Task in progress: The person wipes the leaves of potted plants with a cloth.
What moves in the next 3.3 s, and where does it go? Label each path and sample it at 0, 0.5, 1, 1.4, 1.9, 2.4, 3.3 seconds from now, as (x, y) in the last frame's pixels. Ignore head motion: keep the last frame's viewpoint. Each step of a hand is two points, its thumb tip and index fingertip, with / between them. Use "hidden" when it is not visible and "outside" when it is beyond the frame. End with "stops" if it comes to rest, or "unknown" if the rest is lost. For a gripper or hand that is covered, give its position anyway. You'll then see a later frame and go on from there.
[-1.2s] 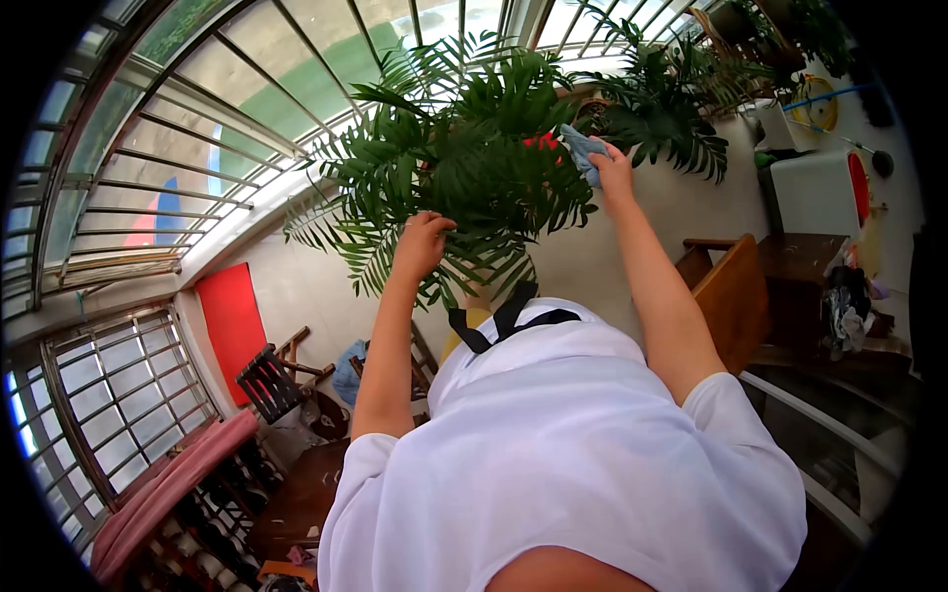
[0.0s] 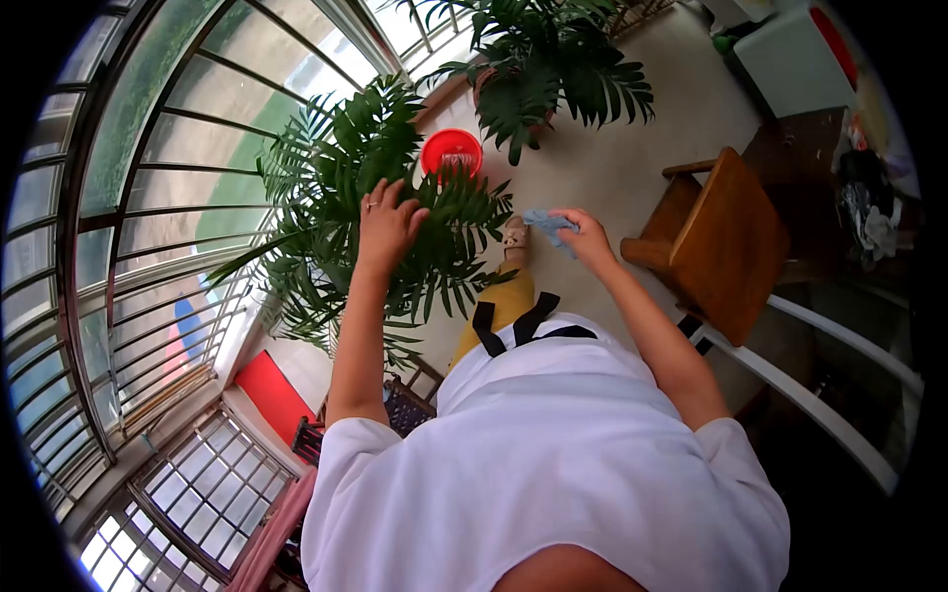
blue cloth: (550, 228) (503, 202) (538, 192) (523, 185) (495, 193) (473, 186) (484, 184)
left hand: (424, 212)/(414, 204) (453, 237)/(439, 230) (440, 186)/(428, 174) (444, 216)/(431, 205) (507, 246)/(498, 238) (465, 215)/(463, 226) (461, 243)/(457, 242)
right hand: (564, 231)/(552, 212) (517, 204)/(503, 192) (552, 197)/(539, 185) (539, 187)/(523, 177) (509, 192)/(494, 185) (485, 187)/(471, 177) (501, 183)/(483, 179)

